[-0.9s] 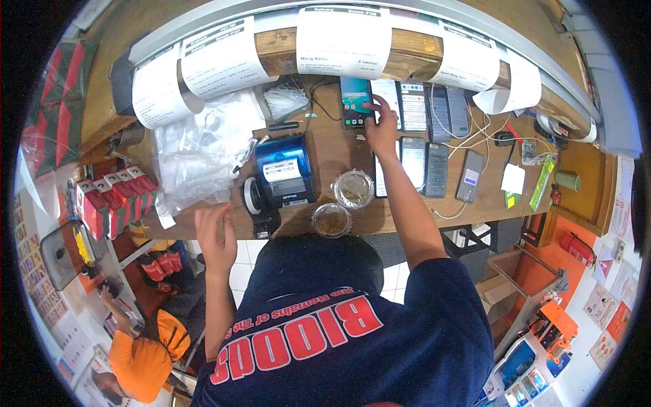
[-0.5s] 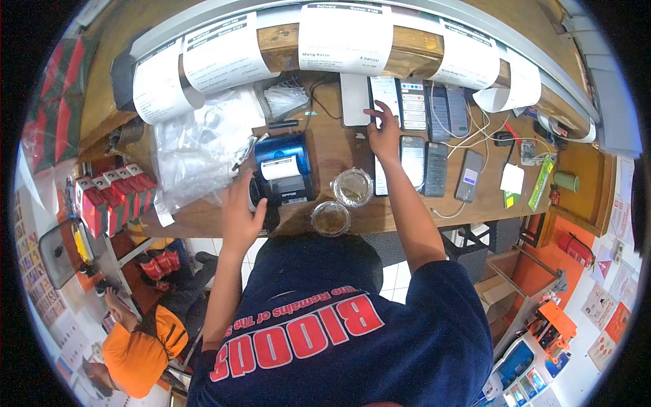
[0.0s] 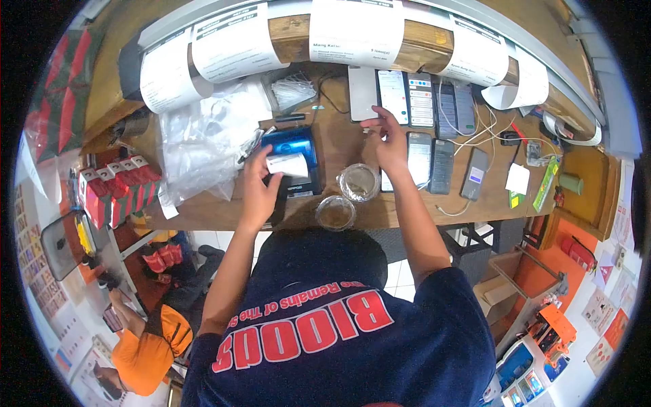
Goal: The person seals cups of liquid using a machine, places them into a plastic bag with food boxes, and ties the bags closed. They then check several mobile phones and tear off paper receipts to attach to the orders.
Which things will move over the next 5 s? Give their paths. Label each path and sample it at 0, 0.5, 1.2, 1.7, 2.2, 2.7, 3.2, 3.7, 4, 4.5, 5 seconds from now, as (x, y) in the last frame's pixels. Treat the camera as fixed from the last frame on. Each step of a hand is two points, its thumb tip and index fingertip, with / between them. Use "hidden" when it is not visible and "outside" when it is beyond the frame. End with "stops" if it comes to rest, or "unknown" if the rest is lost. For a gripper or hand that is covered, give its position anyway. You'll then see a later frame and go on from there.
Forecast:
white printed paper receipt: (287, 165) (284, 153) (284, 155) (274, 160) (276, 184) (232, 241) (201, 238) (217, 235) (272, 211) (563, 150) (547, 141)
left hand: (280, 176)/(268, 148) (264, 148)/(251, 126) (267, 151)/(248, 119) (254, 160)/(234, 125) (240, 182)/(226, 143) (232, 242)/(233, 219) (202, 229)/(199, 205) (218, 224)/(214, 198) (271, 210)/(267, 179) (603, 137)/(621, 120) (571, 116)/(572, 113)
right hand: (374, 135)/(374, 109) (408, 149)/(414, 130) (469, 187)/(480, 179) (471, 179)/(481, 173) (292, 196)/(292, 182) (250, 247)/(248, 233) (367, 103)/(371, 77) (367, 101)/(371, 84) (304, 236)/(309, 201) (529, 177)/(533, 163) (531, 168)/(534, 158)

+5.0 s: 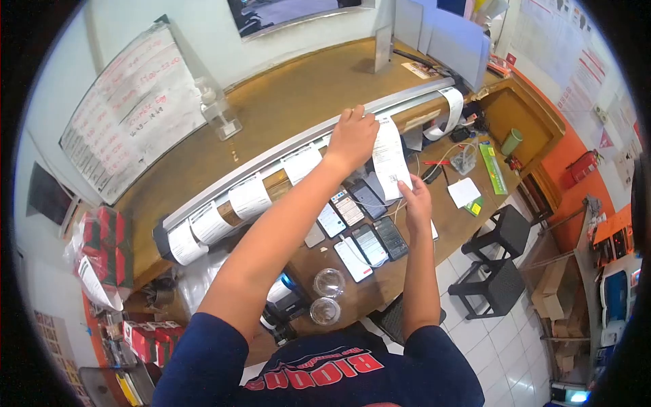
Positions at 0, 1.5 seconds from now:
left hand: (370, 133)/(373, 129) (189, 346)/(176, 322)
right hand: (400, 182)/(402, 174) (279, 303)/(283, 296)

